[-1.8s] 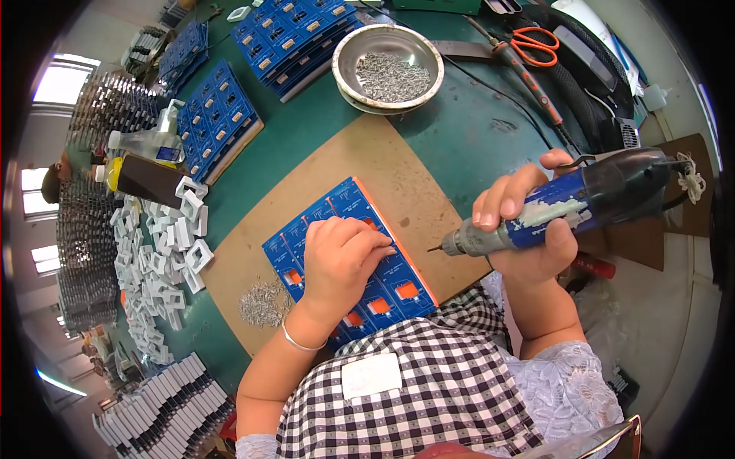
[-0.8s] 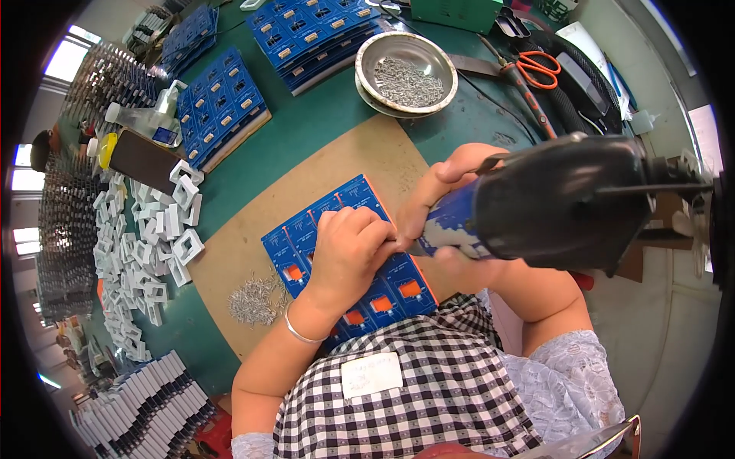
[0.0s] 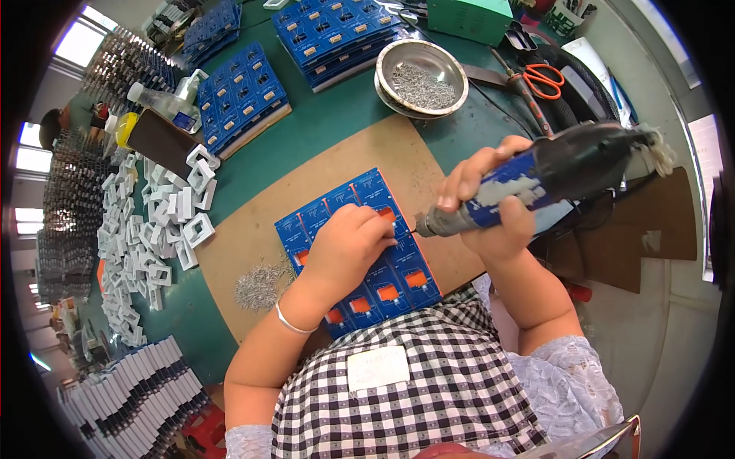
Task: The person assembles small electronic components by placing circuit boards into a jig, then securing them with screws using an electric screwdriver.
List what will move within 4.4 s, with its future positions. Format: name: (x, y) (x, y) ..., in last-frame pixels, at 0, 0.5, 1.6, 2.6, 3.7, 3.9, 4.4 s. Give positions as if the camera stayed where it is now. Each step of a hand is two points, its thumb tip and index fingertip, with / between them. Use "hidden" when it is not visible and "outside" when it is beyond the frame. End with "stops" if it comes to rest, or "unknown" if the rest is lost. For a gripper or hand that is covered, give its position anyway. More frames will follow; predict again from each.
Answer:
blue and black electric screwdriver: (528, 184) (541, 197) (425, 197) (509, 199) (492, 197) (467, 209) (415, 239)
left hand: (385, 242)/(388, 232) (377, 250)/(377, 243) (261, 256)/(259, 247) (350, 268)/(345, 259) (360, 262)/(357, 252) (360, 261)/(358, 251) (369, 257)/(361, 239)
right hand: (507, 201)/(501, 144) (531, 226)/(506, 136) (393, 254)/(391, 158) (503, 230)/(472, 142) (457, 239)/(441, 149) (409, 265)/(409, 160) (347, 299)/(327, 201)

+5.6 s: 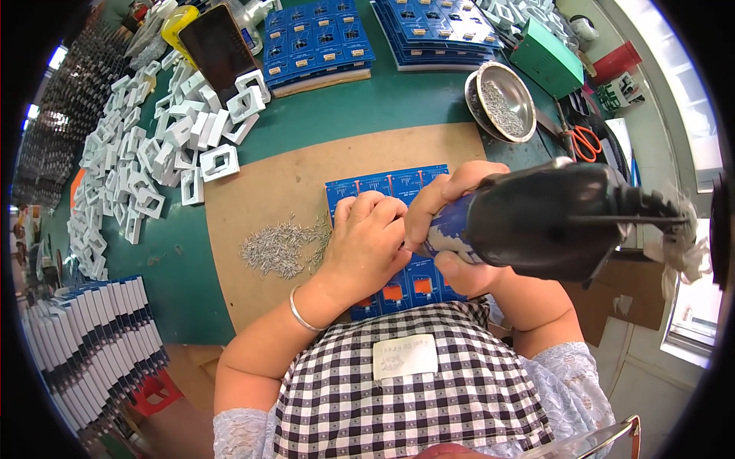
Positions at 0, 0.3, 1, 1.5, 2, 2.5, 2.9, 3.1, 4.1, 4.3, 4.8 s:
blue and black electric screwdriver: (511, 221) (501, 210) (580, 213) (577, 212) (579, 213) (579, 214) (581, 217) (582, 226) (537, 219) (527, 207) (540, 180)
left hand: (403, 246)/(409, 228) (404, 247)/(412, 222) (415, 246)/(418, 239) (414, 245)/(418, 238) (406, 237)/(412, 229) (409, 244)/(418, 237) (412, 242)/(420, 235) (416, 241)/(421, 232) (428, 241)/(427, 229) (388, 233)/(393, 215) (265, 228)/(267, 223)
right hand: (428, 267)/(447, 177) (407, 264)/(421, 194) (575, 229)/(557, 165) (571, 230)/(555, 163) (578, 227)/(563, 169) (575, 229)/(562, 170) (572, 234)/(560, 170) (559, 248)/(552, 169) (469, 259)/(488, 184) (499, 242)/(494, 161) (553, 203)/(514, 124)

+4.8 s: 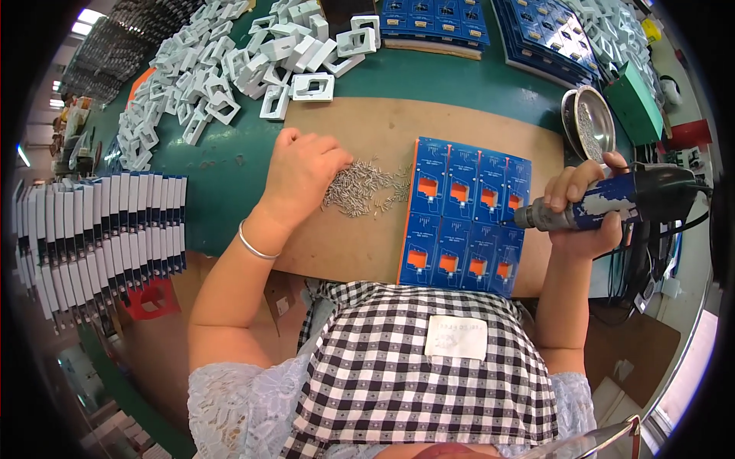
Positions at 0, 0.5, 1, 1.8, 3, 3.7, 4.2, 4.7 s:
blue and black electric screwdriver: (614, 200) (601, 203) (619, 219) (624, 219) (594, 240) (605, 220) (603, 226) (582, 207)
left hand: (339, 164)/(344, 159) (365, 182)/(366, 175) (452, 219)/(459, 212) (453, 219)/(454, 215) (455, 216)/(458, 211) (448, 213)/(452, 209) (450, 212)/(458, 208) (440, 194)/(445, 188)
right hand: (620, 223)/(605, 143) (620, 195)/(606, 167) (632, 226)/(617, 177) (601, 232)/(605, 163) (515, 253)/(555, 177) (560, 226)/(579, 158) (537, 246)/(570, 163) (502, 225)/(543, 159)

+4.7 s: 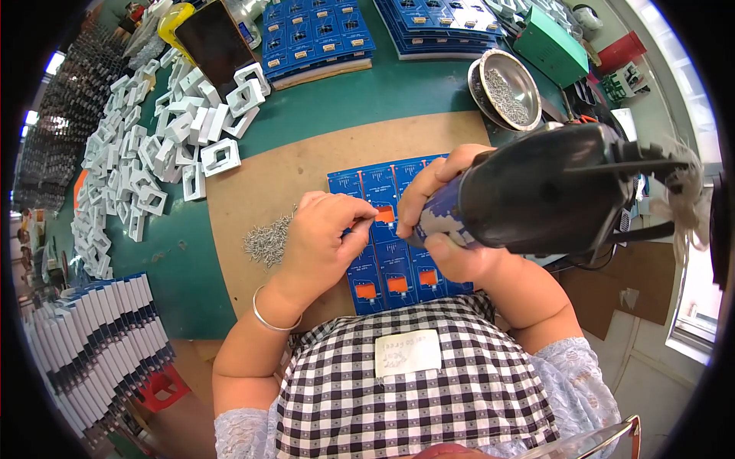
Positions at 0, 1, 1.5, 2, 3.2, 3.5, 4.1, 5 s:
blue and black electric screwdriver: (505, 201) (517, 175) (521, 171) (543, 211) (506, 224) (479, 231) (492, 163) (490, 190)
left hand: (367, 223)/(368, 217) (370, 247)/(372, 241) (374, 245)/(374, 238) (375, 246)/(376, 241) (375, 242)/(373, 236) (342, 233)/(343, 220) (297, 204)/(298, 198) (343, 249)/(340, 245)
right hand: (419, 253)/(446, 165) (585, 164)/(517, 119) (574, 172)/(508, 109) (487, 246)/(497, 119) (384, 268)/(406, 188) (370, 264)/(380, 188) (485, 173)/(476, 106) (457, 225)/(452, 116)

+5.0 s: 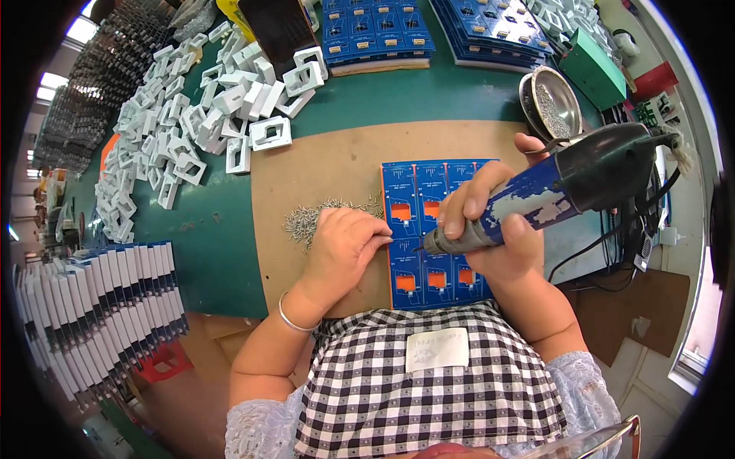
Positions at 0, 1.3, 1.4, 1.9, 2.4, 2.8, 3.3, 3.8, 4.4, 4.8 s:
blue and black electric screwdriver: (546, 192) (513, 181) (512, 179) (507, 179) (493, 184) (490, 187) (493, 203) (498, 197) (499, 202) (485, 215)
left hand: (385, 239)/(383, 234) (379, 238)/(383, 237) (379, 238)/(384, 236) (381, 239)/(384, 236) (384, 241)/(390, 233) (385, 237)/(391, 231) (368, 221)/(373, 214) (363, 216)/(364, 202) (353, 211)/(352, 200) (353, 211)/(352, 199)
right hand: (518, 219)/(513, 121) (448, 218)/(471, 120) (449, 219)/(469, 121) (449, 220)/(466, 122) (408, 227)/(421, 139) (397, 231)/(435, 122) (379, 248)/(394, 171) (388, 236)/(403, 175) (411, 228)/(431, 150) (377, 251)/(404, 167)

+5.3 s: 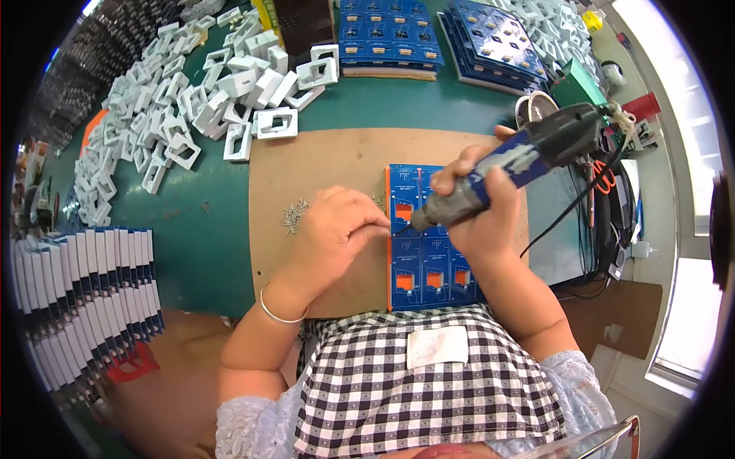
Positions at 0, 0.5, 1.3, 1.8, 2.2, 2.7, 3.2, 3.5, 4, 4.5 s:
blue and black electric screwdriver: (511, 164) (577, 208) (570, 197) (567, 198) (550, 199) (529, 201) (530, 170) (601, 219) (609, 242) (588, 244)
pinch of small silver screws: hidden hidden hidden hidden hidden hidden (319, 212) (457, 242) stops
left hand: (381, 231)/(380, 223) (402, 240)/(405, 235) (400, 241)/(402, 235) (406, 239)/(409, 231) (409, 240)/(408, 230) (331, 219)/(335, 195) (314, 216)/(315, 209) (441, 240)/(450, 235) (429, 244)/(438, 236) (374, 266)/(379, 260)
right hand: (493, 168)/(498, 125) (579, 213)/(570, 157) (546, 206)/(546, 140) (536, 211)/(540, 137) (481, 225)/(515, 144) (426, 231)/(468, 158) (529, 168)/(521, 136) (613, 217)/(610, 183) (616, 244)/(614, 203) (597, 252)/(587, 190)

